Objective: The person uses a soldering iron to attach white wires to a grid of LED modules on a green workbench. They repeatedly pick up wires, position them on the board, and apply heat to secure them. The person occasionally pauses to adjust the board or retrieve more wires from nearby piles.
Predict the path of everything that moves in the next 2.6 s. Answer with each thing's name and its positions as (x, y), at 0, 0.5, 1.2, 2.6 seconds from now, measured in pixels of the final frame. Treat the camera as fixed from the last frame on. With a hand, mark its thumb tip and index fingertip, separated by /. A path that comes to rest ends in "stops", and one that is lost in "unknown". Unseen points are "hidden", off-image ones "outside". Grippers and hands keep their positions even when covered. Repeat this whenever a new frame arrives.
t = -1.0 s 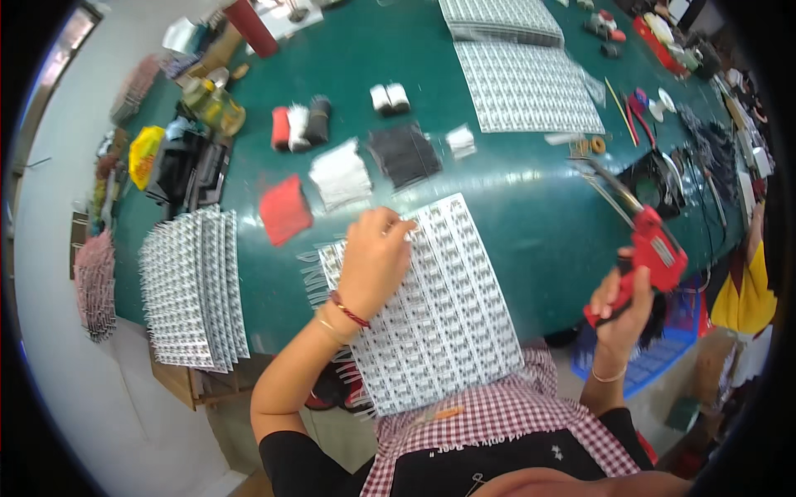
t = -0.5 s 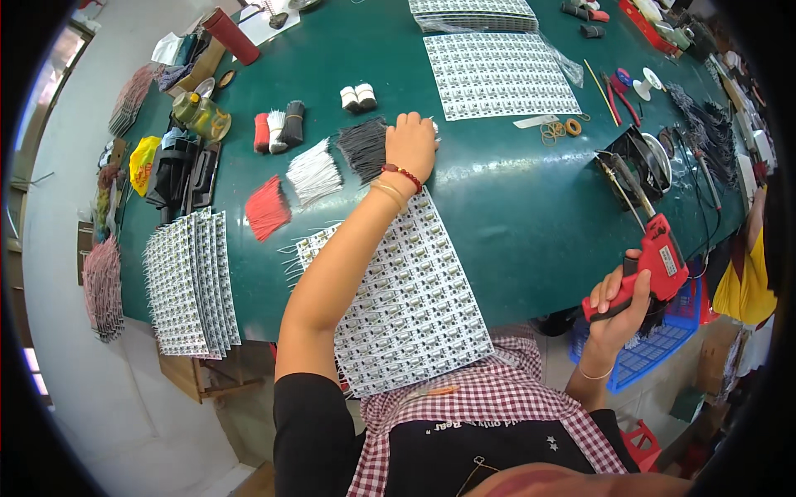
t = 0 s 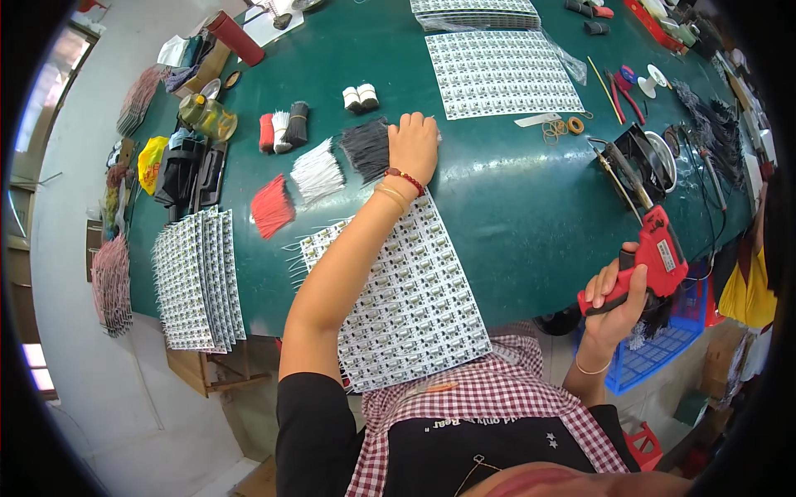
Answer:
red soldering gun: (658, 253) (653, 253) (645, 249) (642, 245)
right hand: (648, 265)/(629, 242) (643, 265)/(623, 241) (634, 261)/(615, 241) (629, 258)/(611, 239)

